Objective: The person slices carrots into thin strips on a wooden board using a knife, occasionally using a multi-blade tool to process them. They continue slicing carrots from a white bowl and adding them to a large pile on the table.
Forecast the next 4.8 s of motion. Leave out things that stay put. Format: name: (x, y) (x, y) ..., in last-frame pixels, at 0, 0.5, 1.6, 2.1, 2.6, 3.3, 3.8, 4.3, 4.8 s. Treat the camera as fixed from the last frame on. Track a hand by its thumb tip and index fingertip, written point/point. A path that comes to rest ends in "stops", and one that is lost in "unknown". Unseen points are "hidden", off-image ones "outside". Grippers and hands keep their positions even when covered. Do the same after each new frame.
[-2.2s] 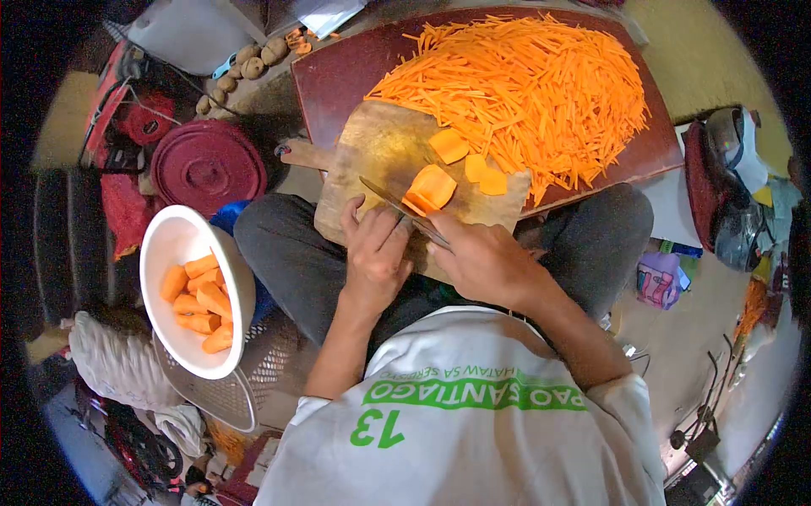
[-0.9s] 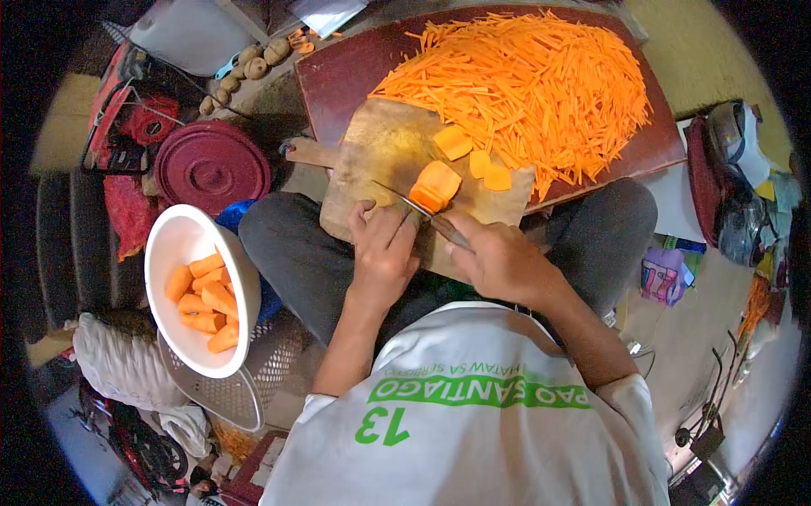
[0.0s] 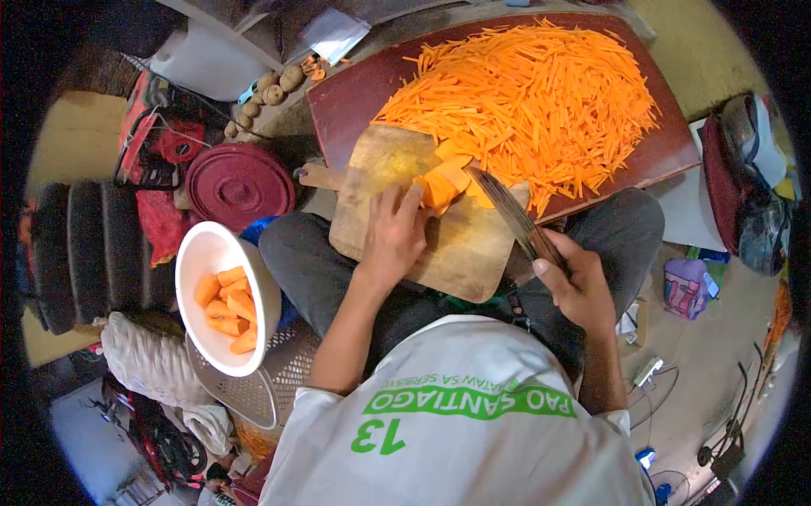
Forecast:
kitchen knife with wooden handle: (517, 220) (495, 243) (445, 245) (411, 221) (420, 232) (403, 226) (413, 236) (419, 247) (404, 233)
stack of carrot slices: (428, 196) (436, 200) (402, 212) hidden hidden hidden hidden hidden hidden
stack of carrot slices: hidden (426, 161) (399, 157) stops
left hand: (421, 216)/(421, 187) (421, 178)/(416, 165) (408, 241)/(405, 219) (407, 245)/(406, 219) (407, 243)/(404, 220) (403, 247)/(398, 224) (405, 247)/(399, 225) (401, 253)/(398, 229) (402, 255)/(394, 228)
right hand: (536, 261)/(534, 234) (516, 291)/(512, 257) (469, 283)/(467, 252) (432, 254)/(436, 231) (439, 270)/(445, 249) (424, 266)/(433, 240) (428, 276)/(433, 249) (436, 282)/(439, 258) (428, 270)/(428, 241)

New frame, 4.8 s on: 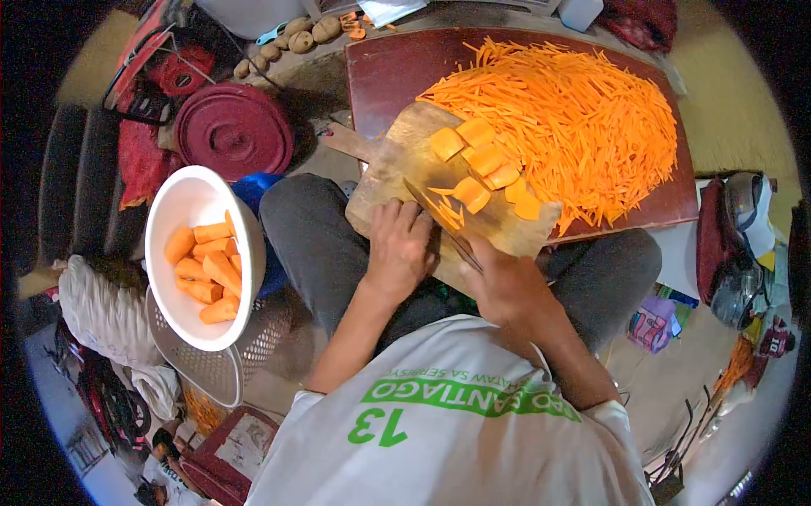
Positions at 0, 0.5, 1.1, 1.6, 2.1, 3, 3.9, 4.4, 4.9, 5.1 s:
kitchen knife with wooden handle: (446, 226) (439, 224) (457, 247) (444, 236) (500, 244) (537, 243) (493, 245) (483, 252) (456, 224) (473, 242)
stack of carrot slices: (471, 194) (471, 194) (471, 194) (471, 194) (471, 194) (471, 183) (431, 218) (440, 209) hidden hidden
left hand: (428, 246)/(430, 217) (425, 244)/(428, 218) (424, 240)/(422, 225) (424, 233)/(423, 223) (433, 230)/(434, 216) (465, 188)/(467, 171) (434, 230)/(424, 208) (442, 240)/(444, 220) (439, 249)/(450, 219) (437, 247)/(449, 217)
right hand: (466, 270)/(469, 239) (459, 267)/(461, 236) (467, 283)/(471, 255) (461, 270)/(462, 243) (515, 284)/(517, 256) (542, 288)/(543, 261) (508, 277)/(502, 256) (497, 288)/(496, 264) (478, 268)/(482, 240) (489, 282)/(493, 256)

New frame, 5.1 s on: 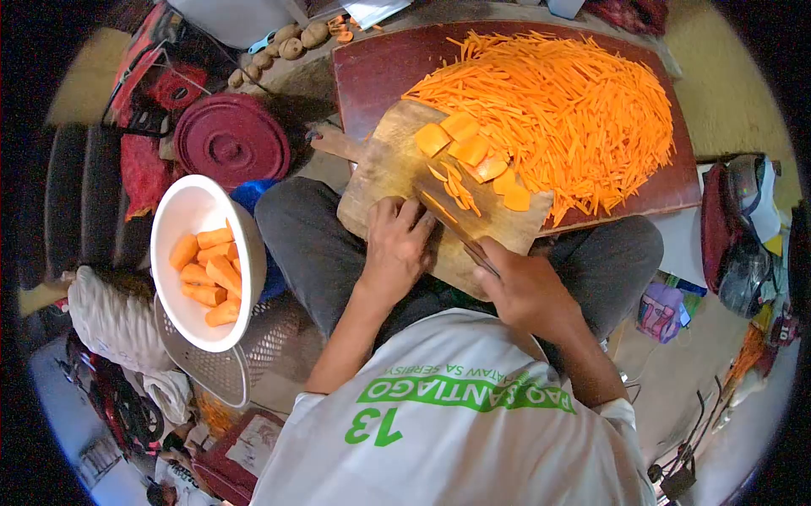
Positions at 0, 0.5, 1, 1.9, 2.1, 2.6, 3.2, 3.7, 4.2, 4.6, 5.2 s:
kitchen knife with wooden handle: (460, 235) (458, 240) (442, 222) (435, 225) (450, 243) (429, 221) (445, 248) (435, 237) (432, 235) (437, 240) (461, 254)
left hand: (426, 242)/(436, 212) (426, 238)/(434, 214) (425, 236)/(433, 212) (420, 240)/(426, 217) (418, 243)/(426, 218) (415, 246)/(422, 219) (412, 244)/(413, 221) (413, 243)/(413, 221) (412, 238)/(412, 222) (411, 238)/(409, 222) (417, 221)/(413, 209)
right hand: (477, 275)/(481, 249) (475, 274)/(475, 252) (465, 261)/(466, 235) (456, 266)/(462, 243) (462, 275)/(466, 252) (451, 261)/(455, 237) (457, 282)/(458, 251) (454, 270)/(456, 244) (451, 268)/(458, 249) (457, 272)/(463, 252) (478, 288)/(476, 263)

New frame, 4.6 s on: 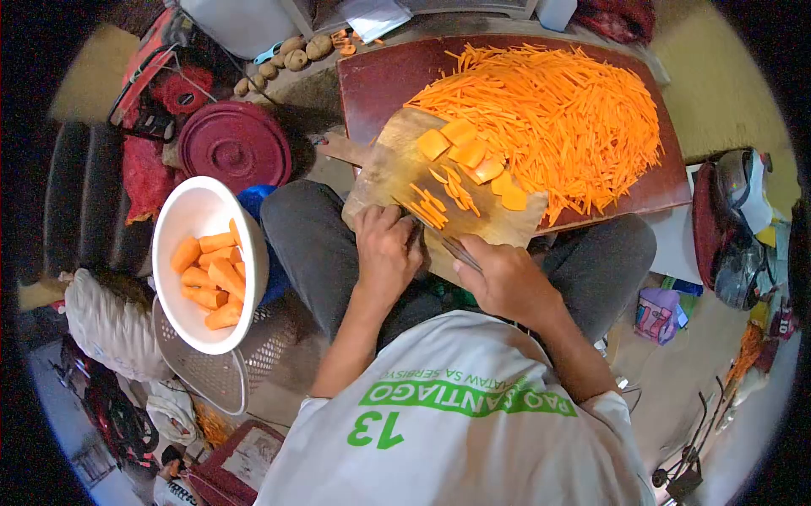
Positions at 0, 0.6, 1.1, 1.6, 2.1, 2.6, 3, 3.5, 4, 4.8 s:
kitchen knife with wooden handle: (440, 235) (463, 248) (462, 244) (514, 221) (515, 240) (489, 236) (481, 233) (476, 230) (470, 232) (464, 234)
stack of carrot slices: (432, 144) (432, 144) (432, 144) (432, 144) (433, 141) (438, 205) (441, 197) (439, 196) hidden hidden
left hand: (414, 236)/(412, 221) (420, 220)/(416, 208) (400, 208)/(397, 201) (428, 178)/(424, 162) (438, 153)/(438, 127) (449, 220)/(447, 202) (438, 224)/(445, 203) (431, 229)/(443, 205) (433, 230)/(441, 207) (428, 237)/(434, 210)
right hand: (459, 265)/(465, 247) (480, 279)/(478, 257) (483, 278)/(479, 259) (525, 256)/(521, 233) (527, 281)/(523, 257) (503, 274)/(499, 250) (495, 274)/(495, 238) (488, 267)/(484, 230) (481, 263)/(475, 224) (475, 265)/(471, 230)

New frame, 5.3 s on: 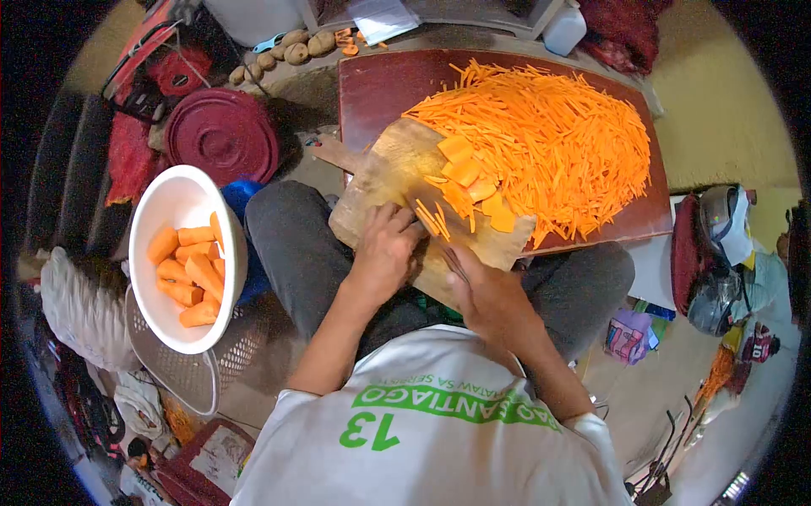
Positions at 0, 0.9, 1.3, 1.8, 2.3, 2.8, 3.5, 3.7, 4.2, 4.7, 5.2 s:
kitchen knife with wooden handle: (442, 243) (431, 237) (435, 241) (434, 243) (443, 257) (447, 255) (455, 257) (469, 247) (475, 246) (450, 265) (475, 256)
left hand: (412, 250)/(426, 226) (411, 253)/(419, 230) (412, 256)/(416, 231) (410, 253)/(411, 233) (410, 256)/(409, 237) (410, 250)/(409, 236) (415, 242)/(412, 234) (411, 236)/(412, 225) (416, 238)/(419, 227) (399, 214)/(398, 210) (439, 219)/(435, 197)
right hand: (451, 278)/(451, 247) (446, 275)/(447, 244) (454, 279)/(452, 253) (454, 278)/(452, 253) (454, 289)/(453, 260) (461, 286)/(459, 262) (465, 289)/(465, 257) (477, 282)/(477, 253) (484, 278)/(483, 251) (468, 292)/(460, 273) (495, 295)/(497, 268)

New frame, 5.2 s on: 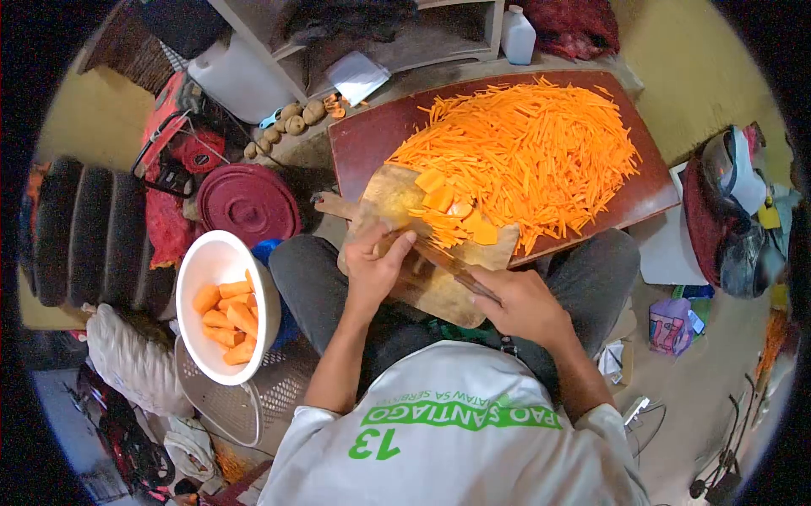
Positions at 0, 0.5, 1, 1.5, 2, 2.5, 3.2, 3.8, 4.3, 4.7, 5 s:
kitchen knife with wooden handle: (452, 268) (461, 266) (463, 282) (472, 277) (463, 277) (449, 273) (454, 278) (441, 273) (433, 264) (425, 260) (439, 274)
stack of carrot slices: (431, 181) (427, 191) (433, 186) (426, 180) (411, 250) (418, 252) (421, 248) (419, 249) (420, 246) hidden hidden
left hand: (414, 242)/(407, 225) (444, 221)/(441, 185) (448, 203)/(437, 173) (435, 191)/(427, 169) (418, 256)/(402, 236) (416, 267)/(413, 249) (426, 266)/(422, 251) (417, 275)/(419, 253) (415, 278)/(420, 253) stops
right hand: (477, 300)/(476, 276) (490, 304)/(482, 275) (479, 321)/(483, 292) (490, 321)/(494, 288) (477, 308)/(475, 283) (463, 298)/(457, 272) (466, 305)/(465, 277) (455, 301)/(448, 275) (448, 288)/(444, 264) (440, 288)/(434, 256) (452, 300)/(446, 274)

